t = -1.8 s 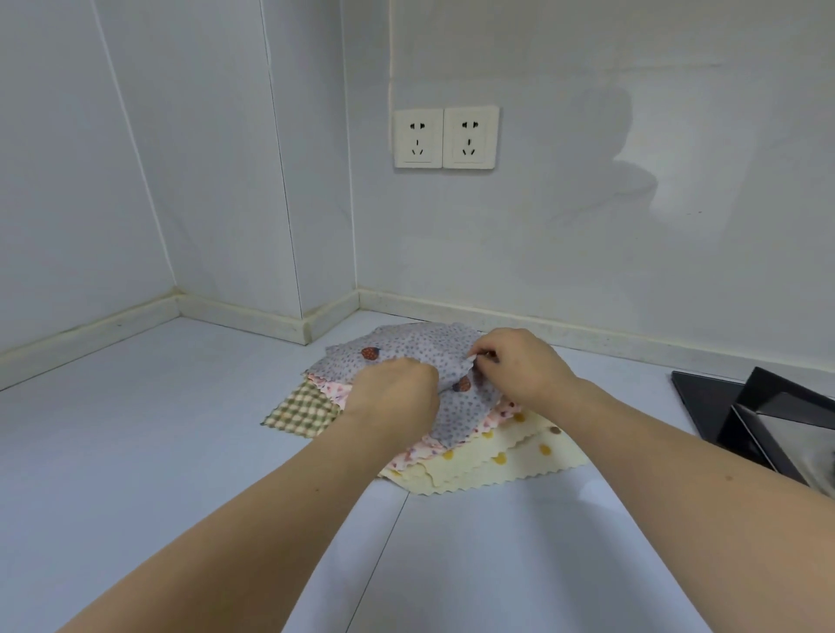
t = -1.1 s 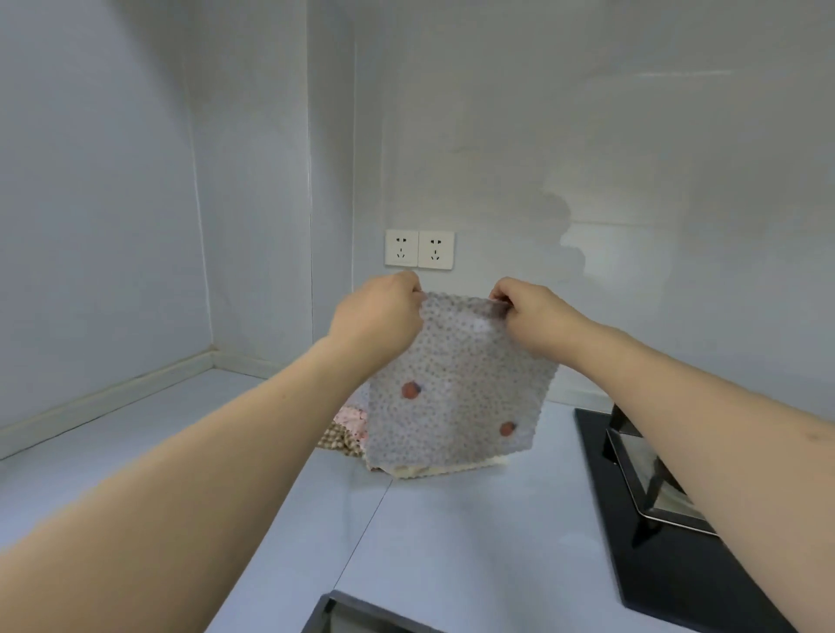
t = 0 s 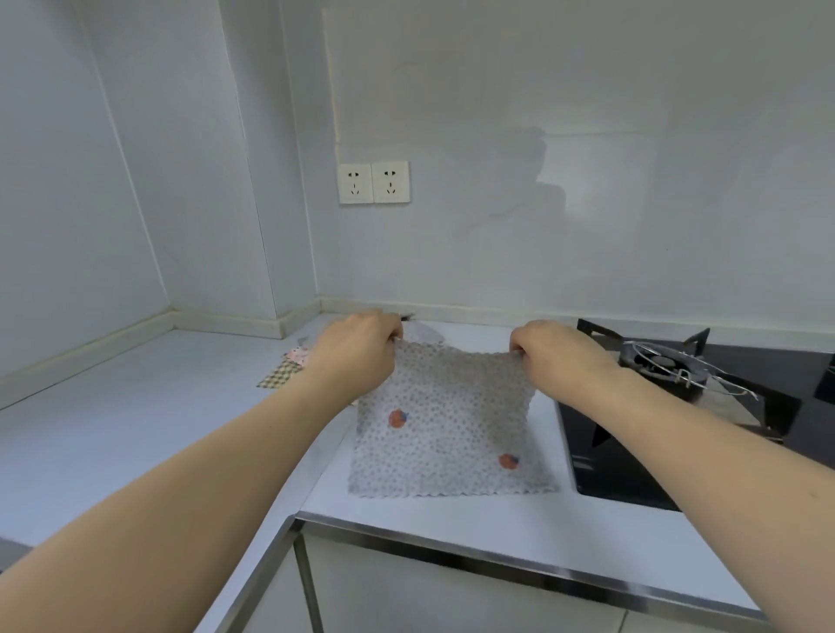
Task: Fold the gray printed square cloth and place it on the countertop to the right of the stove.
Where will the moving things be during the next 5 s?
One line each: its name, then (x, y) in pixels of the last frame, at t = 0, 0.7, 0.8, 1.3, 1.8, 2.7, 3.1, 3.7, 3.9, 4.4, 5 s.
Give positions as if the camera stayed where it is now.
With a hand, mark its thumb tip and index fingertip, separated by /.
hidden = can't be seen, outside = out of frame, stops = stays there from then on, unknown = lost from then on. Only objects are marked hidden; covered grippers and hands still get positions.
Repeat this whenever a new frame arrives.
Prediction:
gray dotted square cloth: (446, 420) (458, 455) (460, 456) (448, 455) (446, 450) (457, 454) (453, 467) (448, 471) (433, 471) (450, 470) (468, 459)
left hand: (383, 331)/(396, 333) (377, 468)/(390, 467) (377, 459)/(386, 460) (373, 470)/(384, 469) (373, 423)/(379, 424) (389, 423)/(374, 431) (378, 426)/(363, 442) (375, 442)/(350, 458) (372, 438)/(346, 461) (363, 434)/(347, 445) (458, 468)/(433, 429)
right hand: (535, 350)/(519, 355) (554, 465)/(529, 455) (557, 463)/(531, 459) (516, 490)/(506, 462) (538, 437)/(536, 448) (576, 386)/(559, 385) (527, 385)/(529, 397) (502, 401)/(513, 396) (442, 450)/(467, 426) (488, 444)/(497, 414) (493, 442)/(502, 415)

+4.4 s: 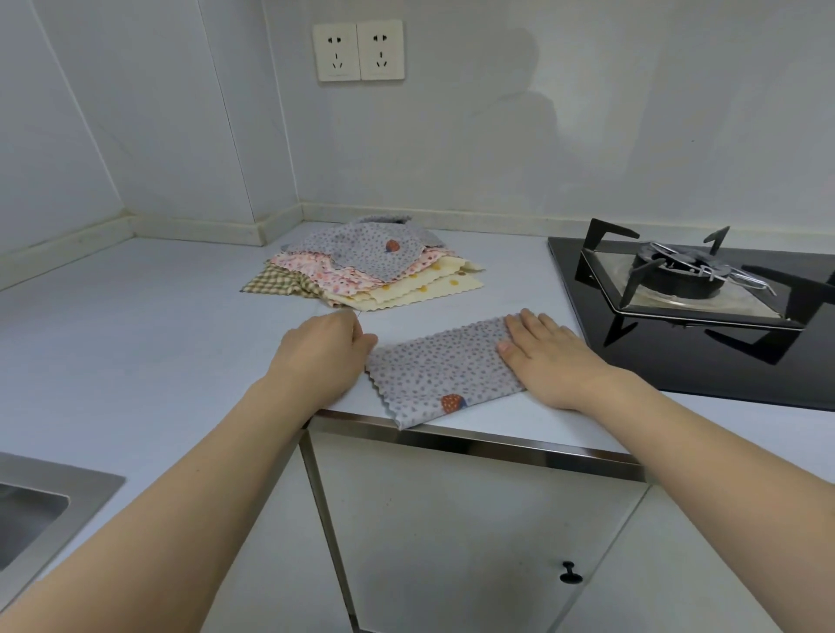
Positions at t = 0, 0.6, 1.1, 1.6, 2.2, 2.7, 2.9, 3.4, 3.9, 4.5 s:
gray dotted square cloth: (463, 367) (482, 356) (463, 365) (468, 363) (484, 368) (506, 349) (511, 349) (505, 350) (497, 350) (508, 356)
left hand: (368, 330)/(350, 343) (474, 362)/(443, 328) (410, 340)/(381, 350) (346, 394)/(395, 365) (430, 347)/(425, 352) (483, 297)/(470, 310) (487, 300)/(472, 315) (489, 307)/(468, 321) (463, 334)/(462, 340) (522, 386)/(487, 370)
right hand: (503, 341)/(509, 313) (509, 338)/(515, 313) (499, 337)/(502, 307) (421, 446)/(433, 432) (521, 360)/(527, 378) (556, 316)/(560, 324) (566, 327)/(570, 330) (562, 326)/(567, 320) (565, 331)/(566, 331) (545, 360)/(547, 355)

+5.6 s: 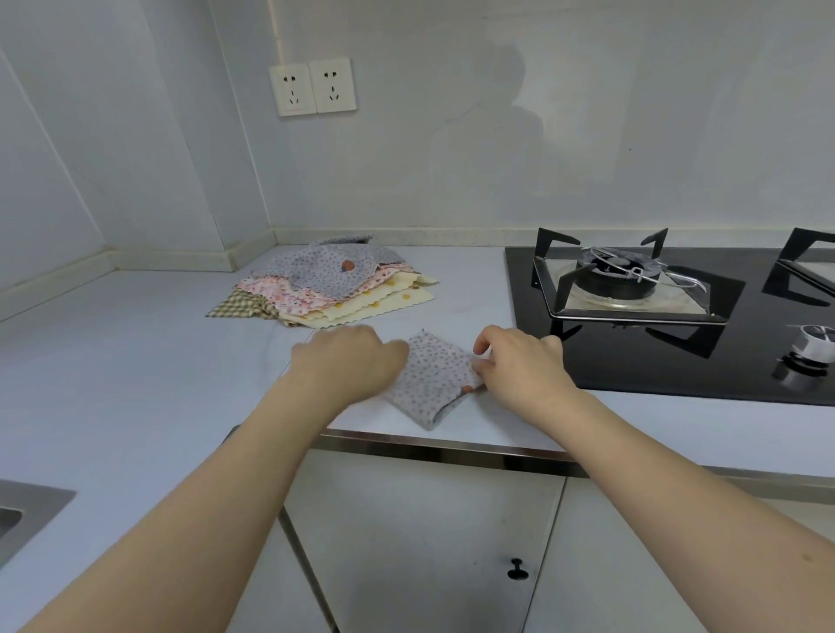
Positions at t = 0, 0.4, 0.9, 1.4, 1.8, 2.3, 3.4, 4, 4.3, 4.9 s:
gray dotted square cloth: (425, 377) (423, 377) (420, 386) (428, 378) (453, 351) (464, 345) (499, 220) (717, 207) outside outside
left hand: (397, 344)/(367, 362) (393, 347)/(384, 350) (429, 337)/(417, 349) (418, 328)/(422, 338) (417, 309)/(409, 302) (399, 295)/(412, 326) (462, 47)/(455, 77) (816, 30)/(783, 66) outside outside
right hand: (481, 351)/(479, 346) (425, 392)/(453, 360) (446, 365)/(465, 353) (453, 358)/(461, 340) (498, 304)/(483, 305) (517, 293)/(513, 292) (575, 51)/(557, 100) outside outside outside

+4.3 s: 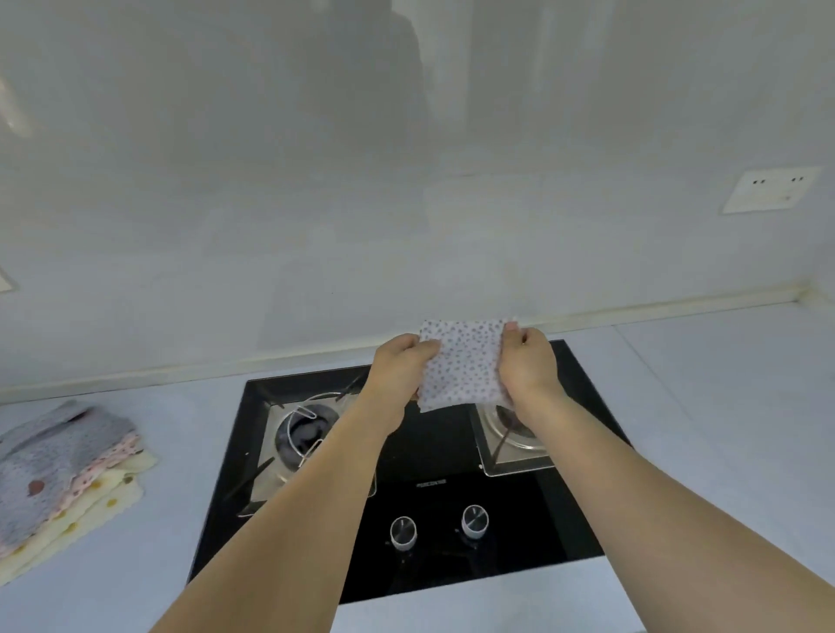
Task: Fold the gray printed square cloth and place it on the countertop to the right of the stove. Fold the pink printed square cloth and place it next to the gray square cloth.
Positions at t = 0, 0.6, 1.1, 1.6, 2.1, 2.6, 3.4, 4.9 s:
gray dotted square cloth: (463, 364) (586, 361) (583, 360) (576, 361) (600, 345) (600, 345) (600, 345) hidden
gray dotted square cloth: (39, 470) (39, 470) (39, 470) (39, 470) (39, 470) (39, 470) (39, 470) (20, 466)
left hand: (444, 343)/(436, 354) (595, 333)/(595, 337) (597, 332)/(599, 335) (585, 331)/(588, 335) (580, 341)/(564, 330) (470, 359)/(453, 337) (211, 388)/(208, 370) (53, 478)/(46, 491)
right hand: (515, 318)/(504, 339) (657, 324)/(639, 332) (643, 337)/(635, 329) (638, 337)/(633, 327) (628, 324)/(621, 303) (528, 346)/(523, 316) (264, 366)/(265, 337) (85, 444)/(85, 442)

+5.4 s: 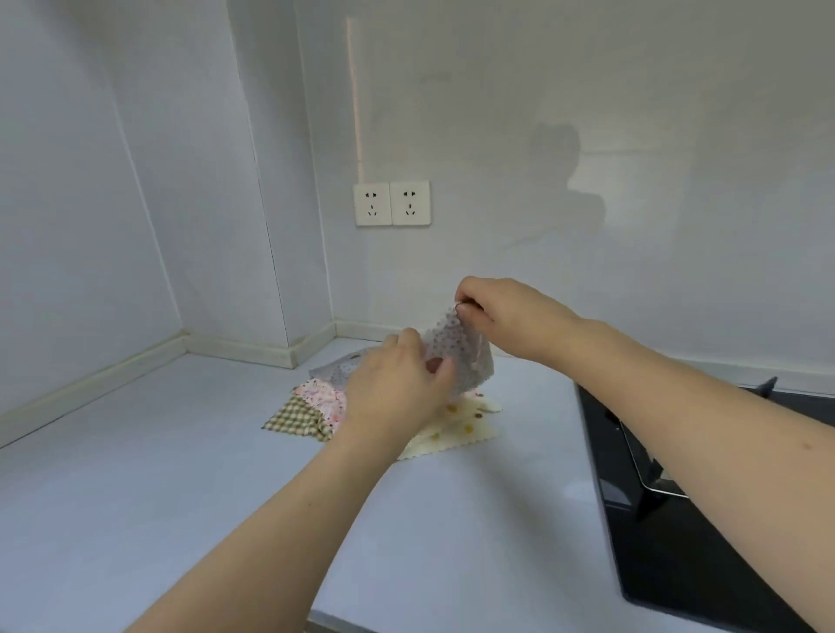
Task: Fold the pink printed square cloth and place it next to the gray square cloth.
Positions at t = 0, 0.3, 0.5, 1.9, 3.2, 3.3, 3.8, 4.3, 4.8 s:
gray dotted square cloth: (457, 352) (552, 442) (612, 490) (451, 528) (458, 549) (459, 549) (463, 560) (468, 562) (444, 548)
left hand: (445, 351)/(420, 361) (543, 392)/(509, 407) (603, 402)/(524, 435) (367, 377)/(376, 383) (444, 587)/(448, 566) (406, 583)/(439, 580) (421, 554)/(442, 553) (438, 544)/(440, 553) (460, 486)/(445, 497)
right hand: (463, 302)/(463, 313) (505, 307)/(506, 327) (527, 303)/(532, 325) (543, 395)/(535, 392) (538, 586)/(519, 578) (551, 589)/(531, 592) (503, 632)/(513, 577) (496, 618)/(511, 554) (515, 585)/(552, 502)

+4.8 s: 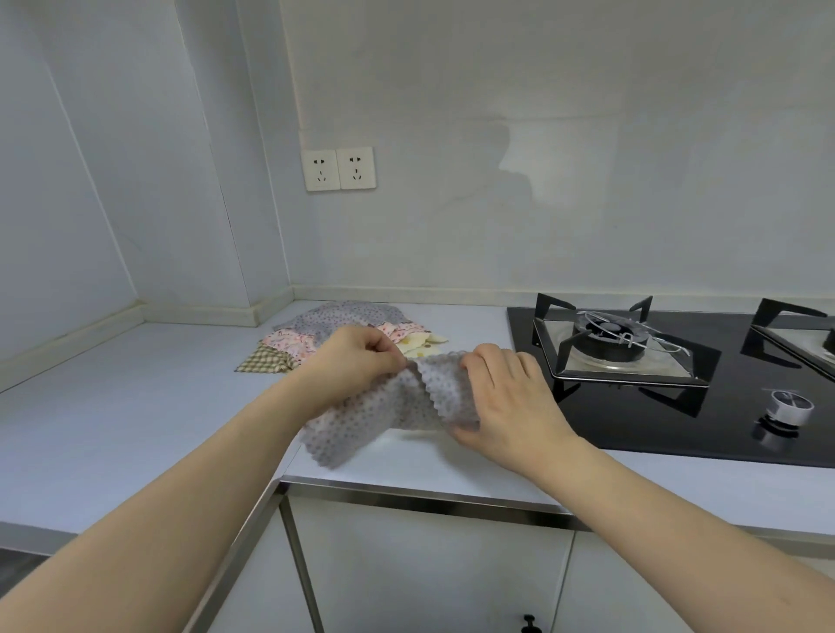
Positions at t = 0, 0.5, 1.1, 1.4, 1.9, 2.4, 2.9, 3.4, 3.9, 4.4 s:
gray dotted square cloth: (398, 402) (393, 378) (412, 388) (418, 381) (417, 352) (407, 360) (415, 413) (415, 409) (398, 416) (396, 422)
left hand: (407, 359)/(396, 368) (397, 319)/(400, 326) (399, 342)/(399, 350) (401, 341)/(395, 348) (395, 326)/(389, 327) (384, 305)/(385, 315) (407, 344)/(398, 363) (382, 374)/(361, 393) (357, 396)/(356, 385) (342, 404)/(331, 405)
right hand: (451, 427)/(475, 370) (466, 350)/(474, 373) (468, 347)/(468, 343) (471, 334)/(473, 332) (470, 318)/(474, 287) (470, 300)/(467, 314) (474, 339)/(511, 368) (456, 343)/(476, 359) (400, 390)/(422, 369) (401, 389)/(420, 366)

